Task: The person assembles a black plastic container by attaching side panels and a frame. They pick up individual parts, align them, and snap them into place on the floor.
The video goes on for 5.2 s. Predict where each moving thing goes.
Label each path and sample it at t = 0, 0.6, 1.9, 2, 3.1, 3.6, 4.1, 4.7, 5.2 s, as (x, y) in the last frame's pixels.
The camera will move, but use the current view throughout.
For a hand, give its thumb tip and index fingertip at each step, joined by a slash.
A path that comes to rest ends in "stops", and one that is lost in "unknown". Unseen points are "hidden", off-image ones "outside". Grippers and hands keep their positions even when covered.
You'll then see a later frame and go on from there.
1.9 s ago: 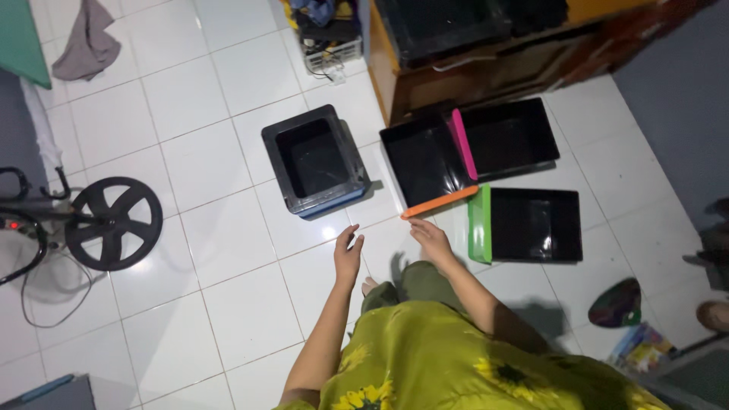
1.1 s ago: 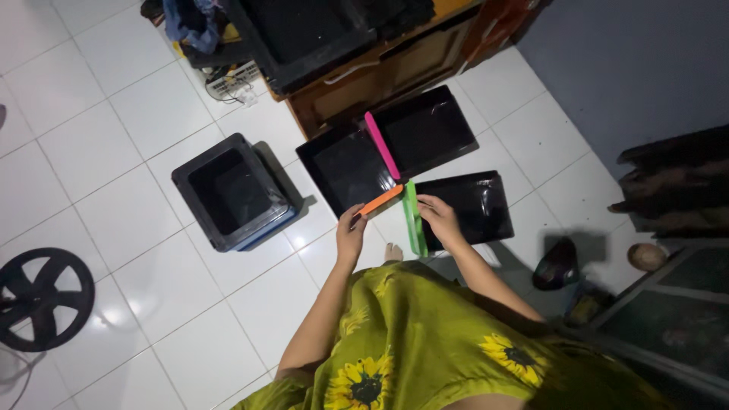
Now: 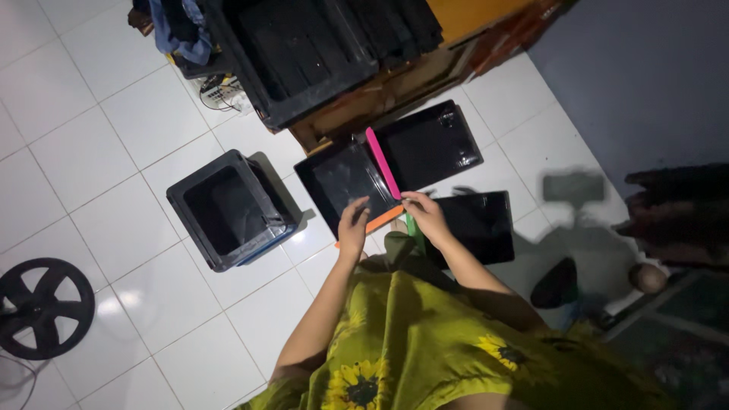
black plastic support post: hidden (402, 16) (404, 4) (397, 1) (263, 282) (212, 357) (212, 340) (155, 249) (164, 201)
left hand: (368, 212)/(366, 199) (411, 157)/(408, 146) (404, 145)/(402, 136) (403, 146)/(401, 137) (217, 299)/(197, 291) (185, 359)/(174, 347) (195, 316)/(197, 319) (170, 246)/(171, 249) (193, 210)/(190, 209)
right hand: (406, 205)/(402, 196) (424, 95)/(430, 80) (425, 41)/(421, 43) (428, 43)/(421, 48) (328, 237)/(329, 249) (259, 319)/(270, 329) (235, 334)/(245, 331) (150, 239)/(152, 219) (144, 196)/(146, 190)

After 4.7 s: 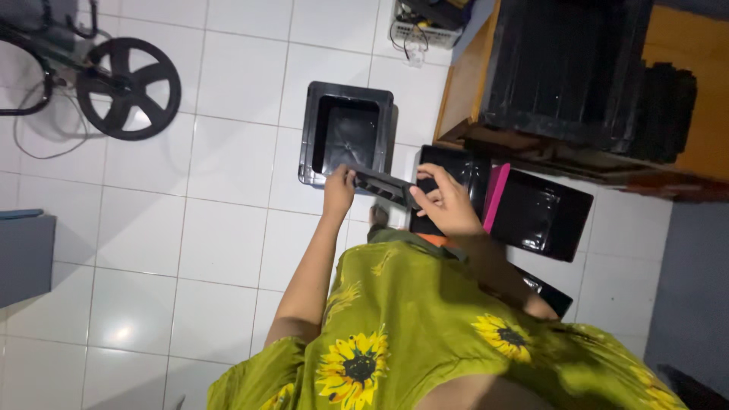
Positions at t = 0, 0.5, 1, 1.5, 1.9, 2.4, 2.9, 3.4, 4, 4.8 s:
black plastic support post: (384, 187) (392, 147) (422, 70) (416, 89) (411, 93) (410, 93) (406, 88) (408, 88) (406, 90) (401, 93)
left hand: (353, 171)/(350, 173) (371, 144)/(368, 141) (398, 129)/(400, 132) (399, 139)/(401, 130) (393, 139)/(395, 131) (395, 133)/(398, 125) (396, 105)/(396, 103) (410, 86)/(406, 85) (410, 93)/(404, 92) (381, 117)/(380, 112)
right hand: (413, 189)/(417, 169) (404, 133)/(401, 126) (424, 84)/(433, 73) (419, 92)/(426, 85) (415, 95)/(421, 89) (410, 95)/(420, 88) (405, 91)/(410, 84) (410, 87)/(407, 91) (406, 93)/(407, 89) (404, 110)/(417, 102)

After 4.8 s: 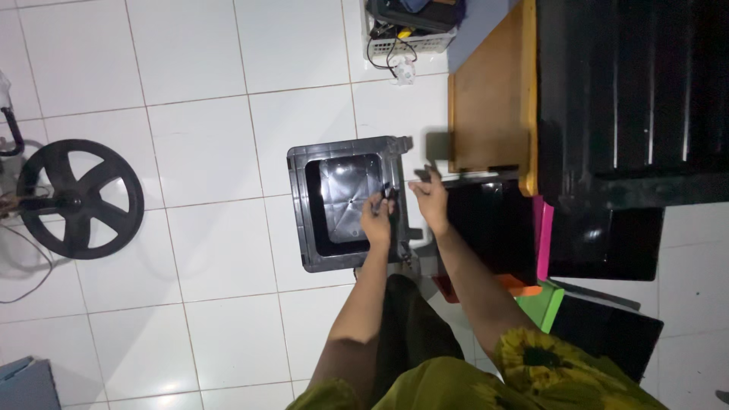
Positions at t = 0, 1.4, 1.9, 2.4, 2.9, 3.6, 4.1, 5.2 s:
left hand: (383, 202)/(379, 195) (401, 330)/(392, 320) (415, 386)/(403, 371) outside outside outside outside outside
right hand: (412, 185)/(426, 167) (453, 321)/(459, 293) (471, 377)/(478, 348) outside outside outside outside outside

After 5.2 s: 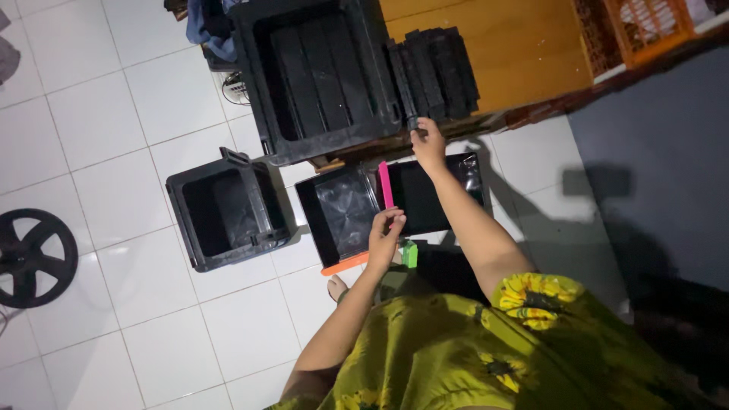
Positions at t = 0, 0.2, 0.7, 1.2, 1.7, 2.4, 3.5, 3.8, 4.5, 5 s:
black plastic support post: (424, 77) (424, 77) (424, 77) (424, 70) (367, 120) (277, 250) outside outside (76, 370) (67, 347)
left hand: (401, 219)/(400, 214) (403, 216)/(403, 212) (397, 210)/(395, 205) (396, 208)/(395, 204) (375, 216)/(371, 206) (301, 285)/(291, 265) outside outside (132, 371)/(124, 355) (90, 335)/(103, 335)
right hand: (412, 131)/(418, 118) (410, 125)/(416, 112) (418, 114)/(420, 104) (425, 110)/(424, 102) (388, 161)/(385, 149) (326, 267)/(314, 259) outside outside outside (15, 401)/outside

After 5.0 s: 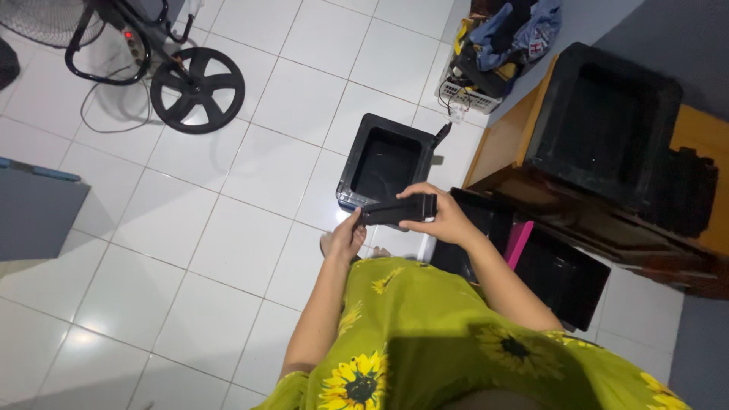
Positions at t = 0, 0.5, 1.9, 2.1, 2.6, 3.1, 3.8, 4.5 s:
black plastic support post: (396, 211) (358, 165) (372, 114) (371, 113) (370, 116) (369, 114) (366, 122) (366, 120)
left hand: (358, 207)/(359, 214) (330, 165)/(335, 171) (371, 139)/(377, 134) (373, 134)/(379, 128) (372, 137)/(378, 132) (374, 136)/(379, 133) (371, 131)/(376, 123) (370, 130)/(375, 122)
right hand: (403, 226)/(405, 198) (358, 173)/(363, 150) (370, 122)/(376, 110) (371, 120)/(375, 107) (369, 120)/(372, 108) (369, 121)/(371, 111) (369, 133)/(371, 123) (368, 126)/(367, 122)

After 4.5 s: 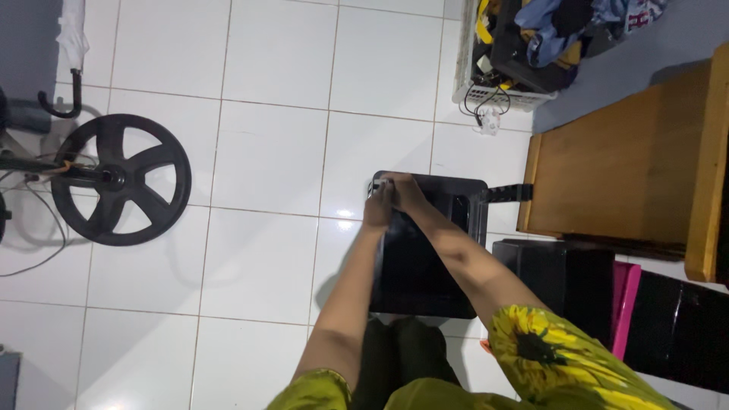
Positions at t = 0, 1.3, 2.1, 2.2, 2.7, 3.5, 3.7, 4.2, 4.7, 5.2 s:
black plastic support post: (380, 187) (396, 143) stops
left hand: (388, 195)/(390, 180) (377, 178)/(387, 191) (415, 240)/(402, 223) (417, 246)/(400, 222) (412, 272)/(413, 261) (429, 392)/(419, 364) outside/(440, 398) outside outside outside
right hand: (383, 191)/(380, 184) (380, 203)/(404, 163) (418, 237)/(446, 191) (425, 241)/(452, 193) (490, 306)/(499, 247) outside/(573, 349) outside/(621, 405) outside outside outside

